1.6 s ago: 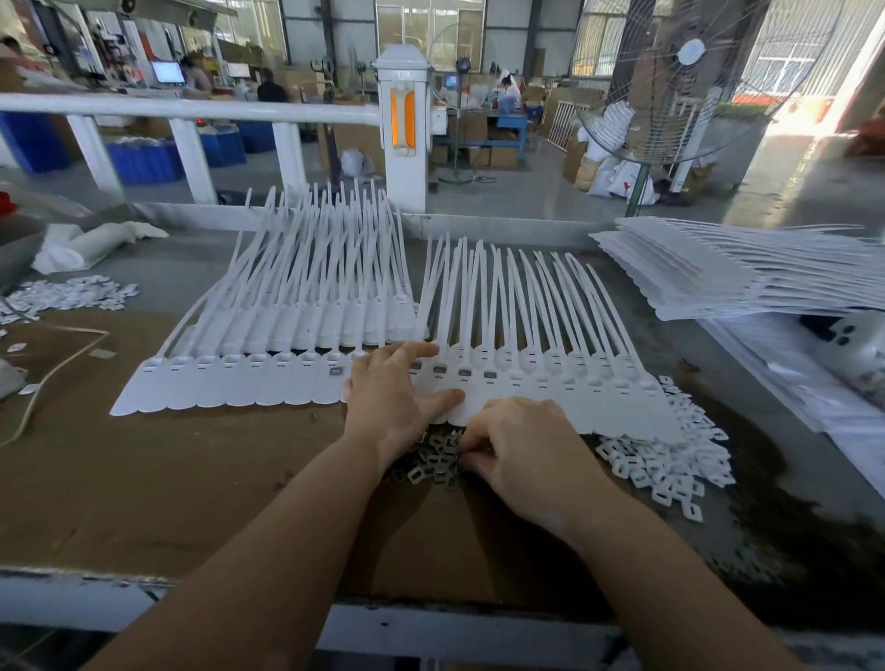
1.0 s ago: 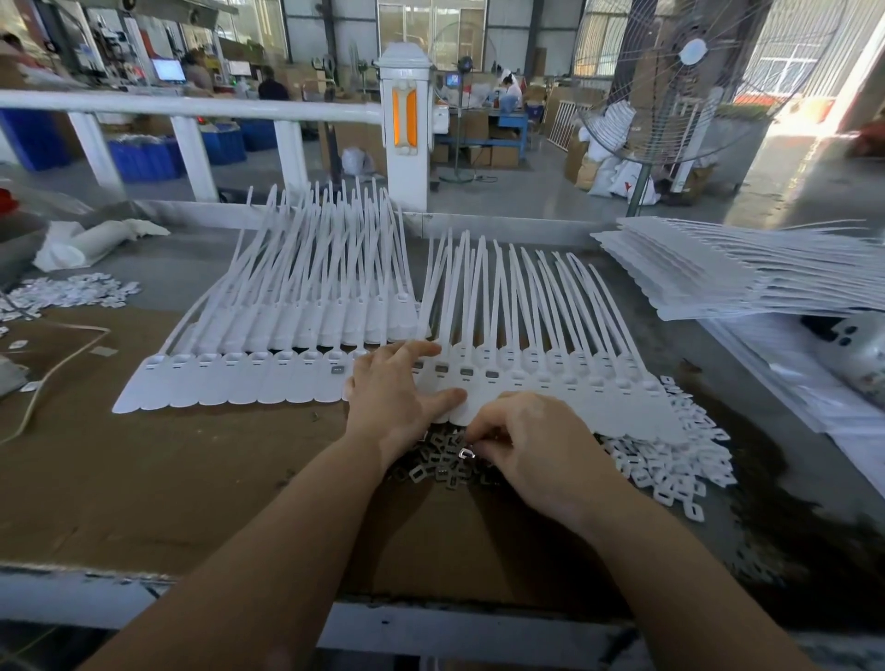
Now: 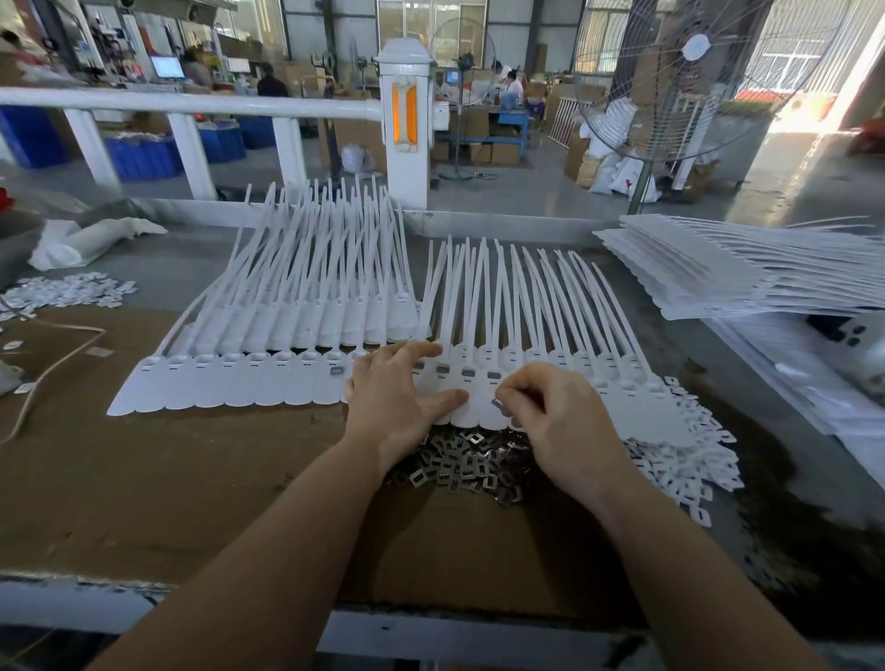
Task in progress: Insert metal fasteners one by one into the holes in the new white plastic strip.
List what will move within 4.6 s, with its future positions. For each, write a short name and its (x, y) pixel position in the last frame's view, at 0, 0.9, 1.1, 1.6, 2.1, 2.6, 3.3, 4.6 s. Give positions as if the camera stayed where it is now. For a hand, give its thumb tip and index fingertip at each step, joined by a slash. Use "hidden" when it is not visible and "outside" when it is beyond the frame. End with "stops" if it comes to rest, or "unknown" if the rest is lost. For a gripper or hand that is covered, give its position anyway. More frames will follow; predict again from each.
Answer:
small metal fastener: (499, 404) (521, 376) (521, 377) stops
right hand: (498, 382)/(491, 389) (525, 360)/(518, 365) (524, 360)/(515, 367) (537, 363)/(528, 372) (540, 361)/(515, 370) (556, 375)/(512, 369) stops

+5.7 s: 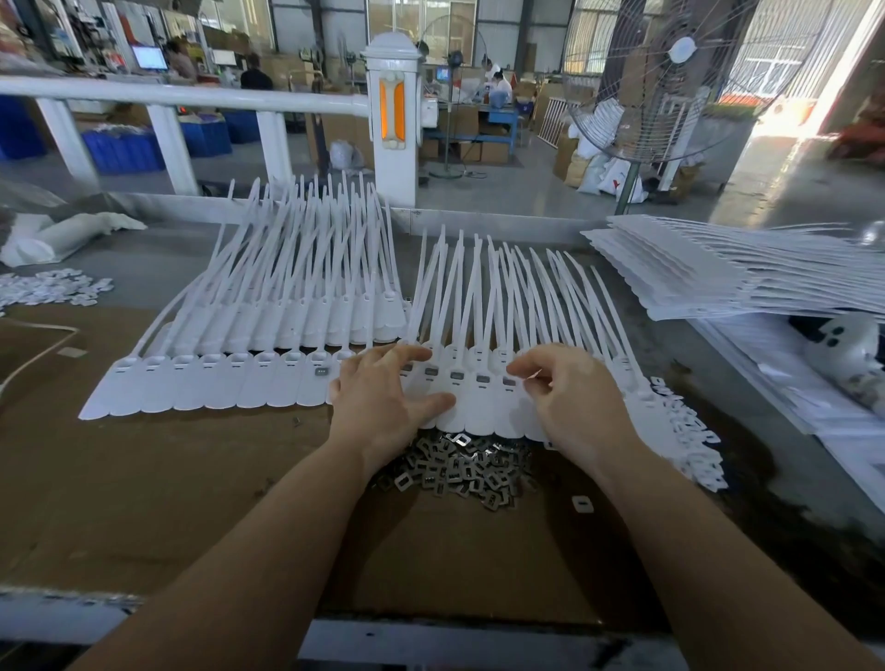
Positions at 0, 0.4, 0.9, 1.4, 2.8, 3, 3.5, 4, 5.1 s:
small metal fastener: hidden (461, 439) (473, 430) (484, 420) stops
small metal fastener: hidden hidden hidden hidden hidden hidden hidden (532, 444) (545, 373)
right hand: (530, 373)/(504, 364) (463, 428)/(443, 424) (452, 417)/(449, 423) (482, 416)/(470, 394) (538, 398)/(533, 404) (539, 400)/(532, 404) (527, 424)/(530, 425) (525, 425)/(525, 428) (549, 367)/(543, 367)

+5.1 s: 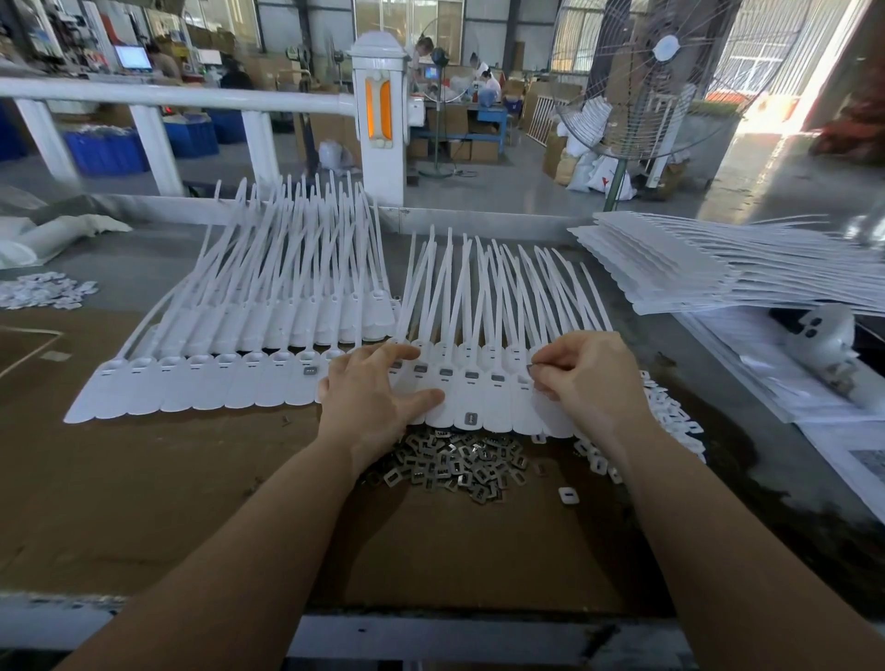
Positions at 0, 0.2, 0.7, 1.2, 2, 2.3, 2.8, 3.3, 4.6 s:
right hand: (534, 363)/(528, 363) (530, 363)/(523, 362) (535, 362)/(522, 370) (534, 355)/(519, 348) (459, 415)/(454, 412) (507, 367)/(499, 373) (540, 352)/(529, 363) (534, 346)/(524, 361) (518, 394)/(509, 385)

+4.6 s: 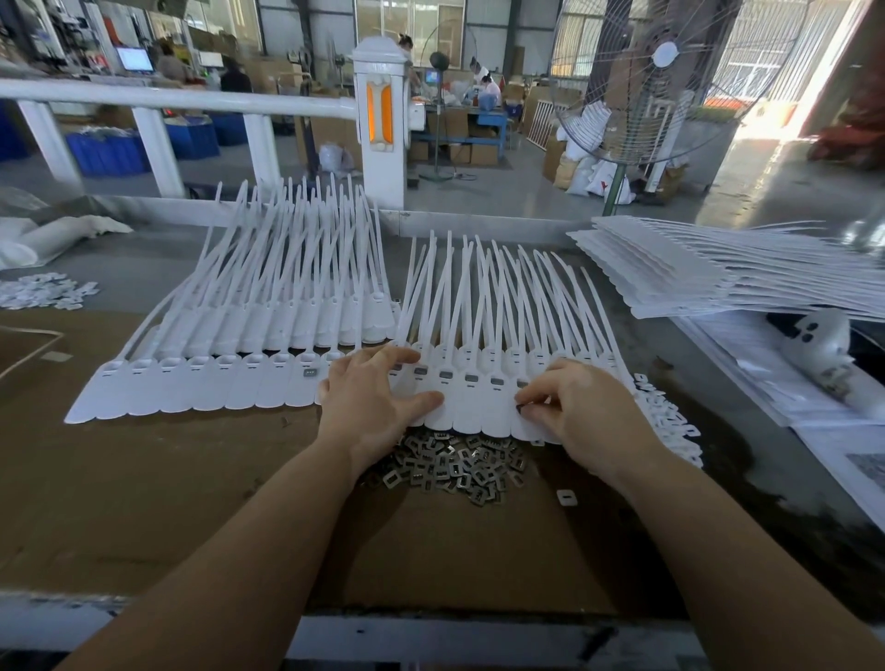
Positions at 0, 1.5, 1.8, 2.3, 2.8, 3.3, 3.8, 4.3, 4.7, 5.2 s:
small metal fastener: hidden (537, 403) (547, 391) (552, 386) (561, 368) (552, 380) (551, 384) (551, 386) hidden hidden
left hand: (439, 388)/(417, 348) (440, 387)/(418, 349) (439, 386)/(417, 349) (439, 388)/(417, 348) (440, 386)/(418, 349) (439, 387)/(417, 349) (439, 386)/(417, 347) (439, 385)/(417, 347) (439, 384)/(419, 348) (448, 352)/(446, 350)
right hand: (517, 396)/(508, 387) (542, 383)/(541, 394) (546, 385)/(548, 382) (557, 381)/(547, 365) (567, 365)/(560, 362) (561, 367)/(549, 372) (560, 369)/(548, 371) (565, 369)/(546, 368) (543, 388)/(545, 383) (548, 387)/(547, 392)

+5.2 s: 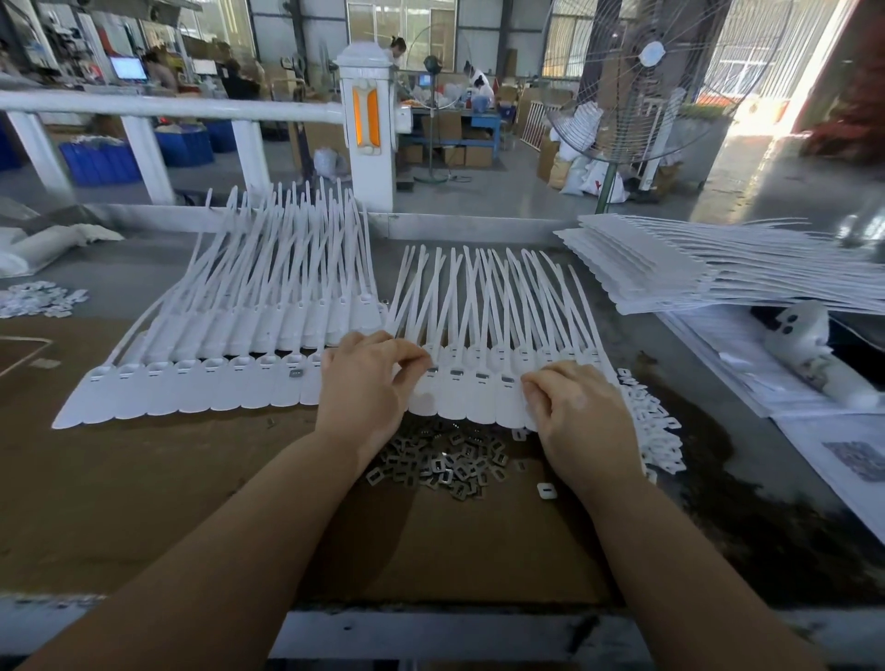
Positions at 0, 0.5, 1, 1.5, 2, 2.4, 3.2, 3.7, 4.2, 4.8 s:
left hand: (430, 351)/(429, 349) (522, 437)/(528, 433) (570, 475)/(562, 467) (494, 385)/(491, 377) (480, 382)/(485, 383) (409, 359)/(391, 340) (533, 410)/(544, 401) (400, 355)/(382, 337) (410, 364)/(394, 347) (413, 367)/(396, 348)
right hand: (530, 383)/(529, 388) (538, 379)/(534, 385) (537, 378)/(533, 385) (541, 376)/(537, 384) (553, 367)/(538, 362) (532, 378)/(514, 376) (551, 333)/(535, 325) (507, 423)/(494, 421) (484, 425)/(469, 414) (496, 434)/(480, 427)

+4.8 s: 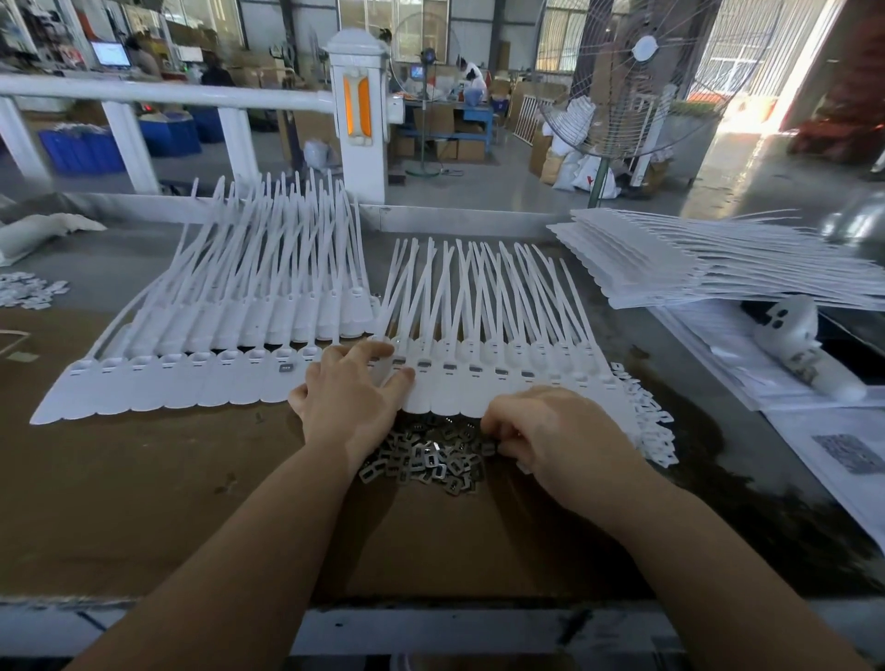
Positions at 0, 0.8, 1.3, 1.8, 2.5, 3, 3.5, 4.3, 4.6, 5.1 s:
small metal fastener: (489, 448) (551, 371) stops
small metal fastener: hidden hidden hidden hidden (483, 453) (560, 368) (564, 366) (564, 367) (580, 359) (583, 372)
right hand: (490, 428)/(473, 420) (554, 358)/(546, 364) (567, 364)/(560, 365) (521, 382)/(504, 379) (480, 445)/(480, 442) (558, 368)/(553, 359) (566, 365)/(558, 355) (565, 372)/(561, 352) (585, 361)/(572, 351) (590, 364)/(577, 365)

